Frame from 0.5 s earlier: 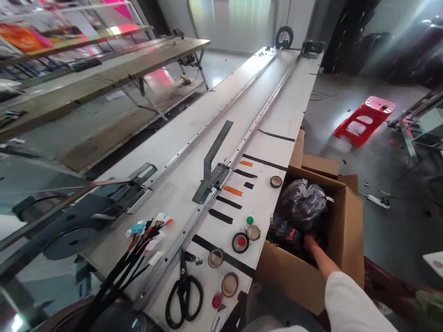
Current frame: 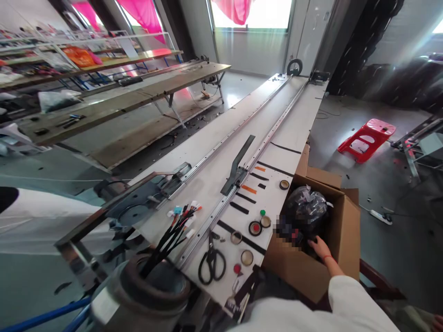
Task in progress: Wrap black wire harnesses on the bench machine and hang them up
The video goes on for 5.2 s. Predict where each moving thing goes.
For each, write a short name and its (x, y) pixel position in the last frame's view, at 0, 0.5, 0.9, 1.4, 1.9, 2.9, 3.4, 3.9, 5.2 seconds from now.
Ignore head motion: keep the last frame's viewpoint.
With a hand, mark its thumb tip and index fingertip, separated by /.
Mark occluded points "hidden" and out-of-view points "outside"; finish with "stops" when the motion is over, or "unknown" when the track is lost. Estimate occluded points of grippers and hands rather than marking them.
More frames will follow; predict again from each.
black wire harness with coloured connectors: hidden (97, 326) outside outside outside outside outside (119, 320) (112, 331)
black tape roll: hidden (216, 263) outside outside (160, 330) outside outside hidden hidden
right hand: (308, 238)/(306, 237) (217, 274)/(220, 256) outside outside outside outside outside outside/(139, 322) outside

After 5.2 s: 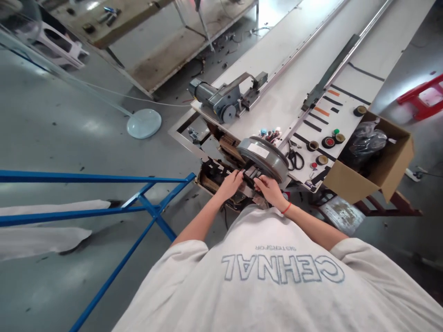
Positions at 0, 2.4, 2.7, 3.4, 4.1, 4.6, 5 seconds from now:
black wire harness with coloured connectors: (242, 175) hidden hidden (236, 194) (248, 179) stops
black scissors: (294, 157) (294, 157) (294, 157) (294, 157) (302, 168) stops
sliding metal clamp with long lever: (327, 76) (287, 129) (297, 120) stops
right hand: (254, 178)/(258, 187) (288, 112)/(291, 122) (302, 115)/(295, 116) (324, 137)/(331, 133) (300, 173)/(303, 168) (313, 163)/(326, 171) (315, 162)/(325, 171)

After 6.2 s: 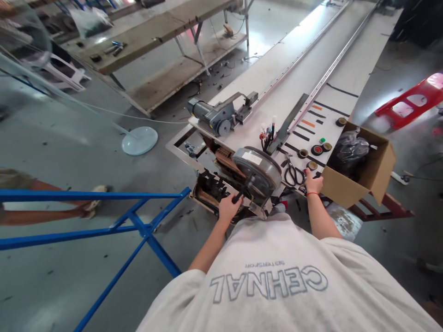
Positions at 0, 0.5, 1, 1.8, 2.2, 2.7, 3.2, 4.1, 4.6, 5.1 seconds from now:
black wire harness with coloured connectors: (242, 192) (234, 198) (234, 200) (237, 193) (231, 202) (241, 193) (248, 178) (237, 169) (244, 182) (260, 164)
black scissors: (292, 172) (292, 172) (292, 172) (292, 172) (292, 172) (292, 172) (277, 180) (242, 196) (290, 171) (291, 168)
left hand: (240, 197)/(238, 201) (224, 222)/(223, 230) (229, 214)/(230, 214) (233, 208)/(233, 212) (225, 224)/(226, 221) (233, 206)/(235, 205) (245, 182)/(246, 182) (237, 170)/(229, 166) (242, 178)/(248, 187) unknown
right hand: (307, 169)/(317, 176) (307, 170)/(316, 176) (306, 169)/(316, 176) (306, 169)/(315, 175) (305, 168)/(314, 175) (307, 169)/(319, 172) (253, 142)/(254, 139) (242, 184)/(242, 207) (286, 174)/(290, 177) (277, 149)/(276, 157)

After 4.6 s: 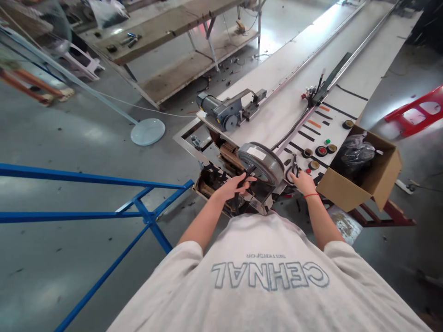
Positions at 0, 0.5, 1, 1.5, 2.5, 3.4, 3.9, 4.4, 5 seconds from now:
black wire harness with coloured connectors: (246, 177) (263, 161) (277, 148) (279, 149) (269, 143) (277, 145) stops
right hand: (288, 172)/(292, 176) (281, 147)/(280, 155) (317, 146)/(323, 146) (318, 147)/(323, 146) (247, 182)/(244, 174) (239, 175)/(242, 179) (311, 168)/(319, 171) unknown

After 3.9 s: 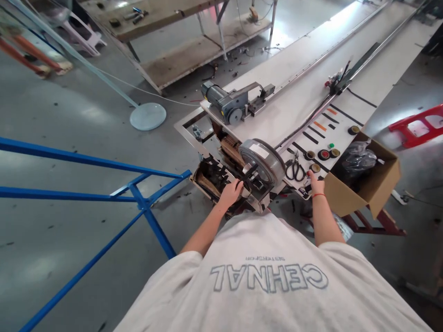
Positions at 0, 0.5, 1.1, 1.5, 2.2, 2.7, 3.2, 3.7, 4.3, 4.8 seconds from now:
black wire harness with coloured connectors: (280, 145) (281, 145) (282, 143) (285, 143) (284, 141) (286, 141) (287, 138) (284, 136) (290, 137) (297, 133)
left hand: (243, 183)/(243, 187) (237, 190)/(235, 193) (231, 196)/(231, 201) (241, 186)/(241, 191) (247, 184)/(247, 185) (246, 190)/(244, 195) (245, 187)/(240, 187) (222, 213)/(221, 219) (231, 199)/(231, 199) (241, 184)/(242, 189)

